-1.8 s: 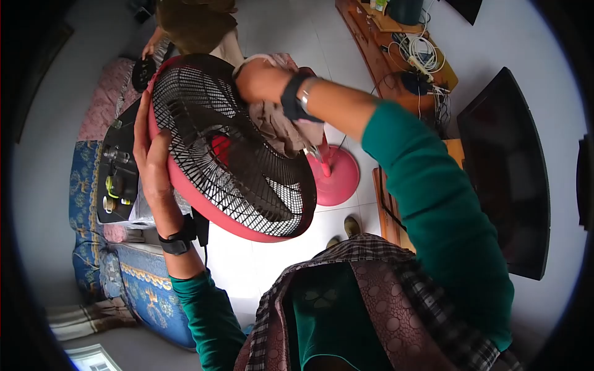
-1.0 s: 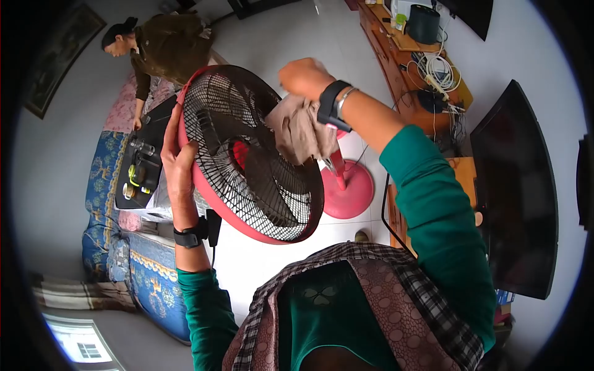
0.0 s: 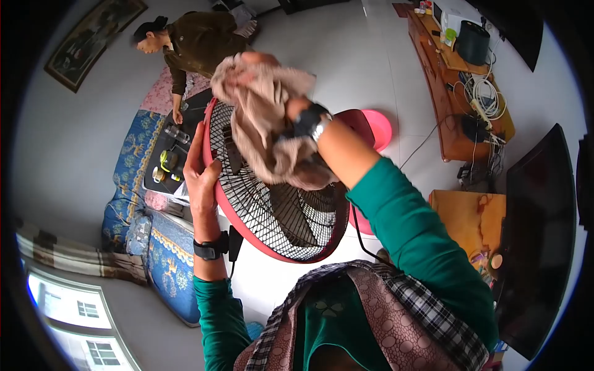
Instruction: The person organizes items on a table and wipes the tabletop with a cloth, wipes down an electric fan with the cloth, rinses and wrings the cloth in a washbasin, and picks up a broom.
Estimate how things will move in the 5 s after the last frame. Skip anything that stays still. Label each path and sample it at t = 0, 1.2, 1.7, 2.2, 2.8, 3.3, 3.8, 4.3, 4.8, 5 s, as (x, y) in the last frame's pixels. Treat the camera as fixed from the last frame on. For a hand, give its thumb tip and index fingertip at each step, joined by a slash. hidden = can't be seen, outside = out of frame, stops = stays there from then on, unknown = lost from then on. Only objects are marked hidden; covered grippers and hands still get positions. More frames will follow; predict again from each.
beige cloth: (265, 116) (424, 134) (354, 146) (362, 145) (380, 82) (350, 148) (370, 157) (372, 165) (391, 117) (397, 94)
pink pedestal fan: (277, 172) (294, 164) (290, 163) (291, 168) (288, 172) (285, 174) (291, 175) (289, 169) (285, 160) (290, 152)
left hand: (219, 161)/(202, 122) (220, 153)/(209, 121) (218, 153)/(207, 123) (218, 156)/(205, 120) (215, 157)/(204, 123) (215, 158)/(203, 126) (221, 159)/(210, 122) (220, 152)/(212, 116) (218, 151)/(209, 113) (224, 145)/(215, 111)
right hand: (244, 80)/(241, 83) (412, 114)/(407, 93) (345, 150)/(345, 112) (350, 123)/(352, 109) (358, 58)/(357, 37) (313, 153)/(298, 127) (322, 165)/(315, 157) (349, 178)/(347, 172) (436, 56)/(426, 55) (387, 60)/(376, 62)

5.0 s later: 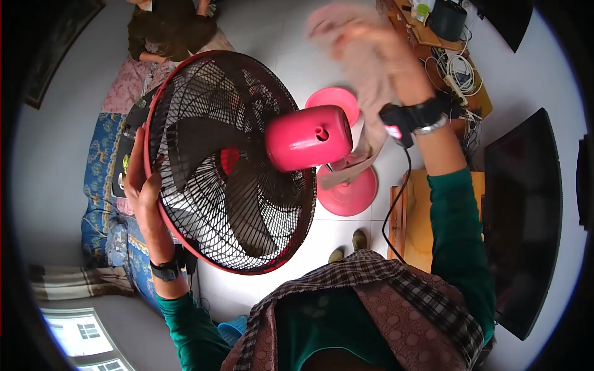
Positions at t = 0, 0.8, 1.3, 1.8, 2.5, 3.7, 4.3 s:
beige cloth: (367, 79) (315, 147) (288, 162) (323, 180) (347, 185) (326, 234) (282, 232)
pink pedestal fan: (238, 160) (237, 166) (242, 166) hidden hidden (267, 144) (267, 144)
left hand: (156, 173)/(144, 127) (152, 169)/(143, 133) (128, 187)/(127, 172) unknown
right hand: (353, 36)/(338, 40) (325, 122)/(320, 118) (350, 136)/(361, 120) (360, 171)/(357, 166) (348, 170)/(350, 166) (282, 251)/(279, 244) (213, 241)/(213, 233)

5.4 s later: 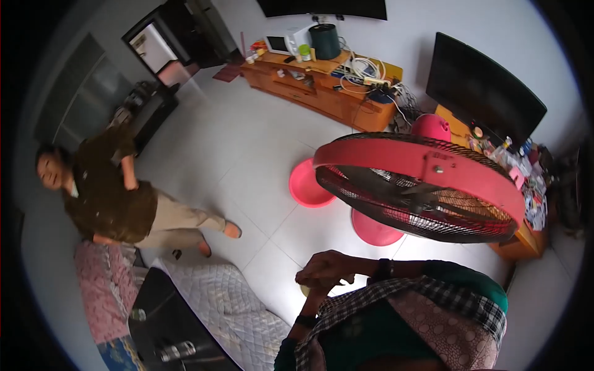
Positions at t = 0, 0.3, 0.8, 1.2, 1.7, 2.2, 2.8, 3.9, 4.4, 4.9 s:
beige cloth: (323, 276) (309, 250) (296, 195) (310, 192) (322, 191) stops
left hand: (336, 279)/(328, 266) (283, 251)/(283, 243) (272, 175)/(276, 170) (283, 158)/(289, 149) (261, 131)/(265, 132) (277, 166)/(280, 170) (250, 181)/(252, 185) (250, 161)/(253, 166) unknown
right hand: (311, 275)/(309, 269) (270, 225)/(268, 213) (281, 163)/(284, 163) (305, 160)/(307, 156) (292, 209)/(292, 211) (236, 202)/(238, 203) (199, 165)/(199, 166) (215, 146)/(217, 145) unknown

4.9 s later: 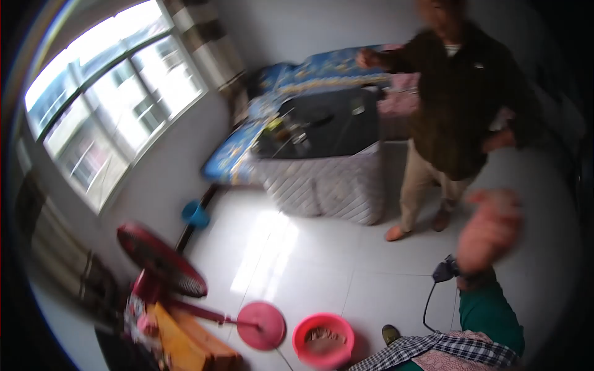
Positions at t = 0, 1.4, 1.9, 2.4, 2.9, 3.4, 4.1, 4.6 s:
beige cloth: (325, 338) (325, 338) (320, 344) (318, 357) (333, 349) (333, 342) (326, 358) (328, 348)
left hand: outside/(319, 370) (311, 367)/(312, 367) (312, 363)/(318, 364) (317, 356)/(320, 352) (312, 351)/(316, 349) (316, 362)/(320, 362) (314, 350)/(319, 348) (313, 355)/(321, 358)
right hand: (493, 223)/(489, 199) (311, 326)/(311, 319) (317, 345)/(313, 336) (311, 363)/(317, 361) (324, 332)/(330, 328) (330, 337)/(327, 325) (310, 347)/(313, 346) (324, 346)/(331, 345)

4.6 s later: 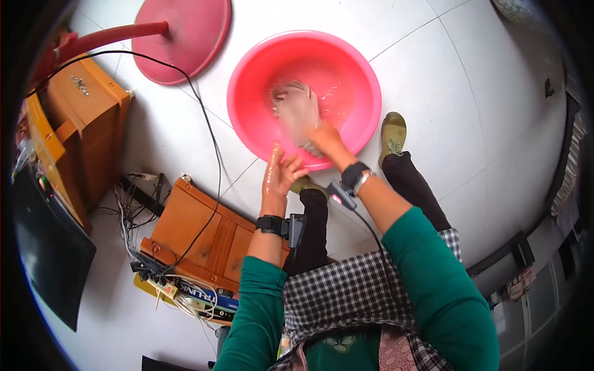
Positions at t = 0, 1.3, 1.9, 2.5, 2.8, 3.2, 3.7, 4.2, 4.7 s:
beige cloth: (297, 113) (275, 240) outside outside outside outside (267, 279) outside hidden
left hand: (270, 141)/(279, 144) (246, 305)/(277, 278) outside/(260, 352) outside outside outside (281, 310)/(202, 326) unknown
right hand: (303, 126)/(315, 123) (258, 131)/(249, 129) outside outside/(236, 341) unknown

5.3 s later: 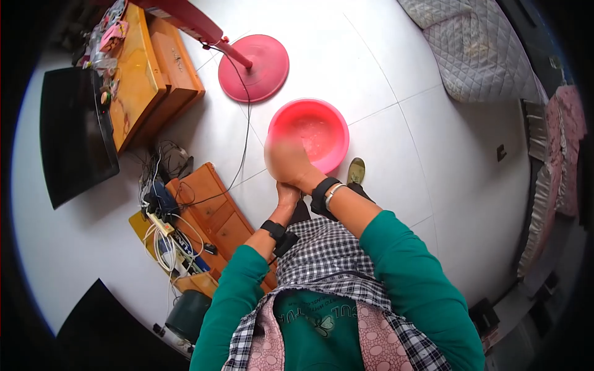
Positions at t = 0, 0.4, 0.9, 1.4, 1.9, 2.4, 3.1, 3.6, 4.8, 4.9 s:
beige cloth: (284, 167) (297, 158) (339, 175) (455, 293) (503, 34) hidden (521, 54) (510, 12) (443, 8) (451, 6)
left hand: (301, 168)/(291, 158) (316, 162)/(291, 153) (309, 183)/(306, 177) (431, 298)/(428, 191) outside unknown
right hand: (272, 161)/(273, 155) (281, 131)/(290, 126) (377, 197)/(358, 152) (464, 332)/(455, 267) (529, 45)/(514, 42) (516, 55)/(504, 21) (525, 16)/(507, 12) unknown

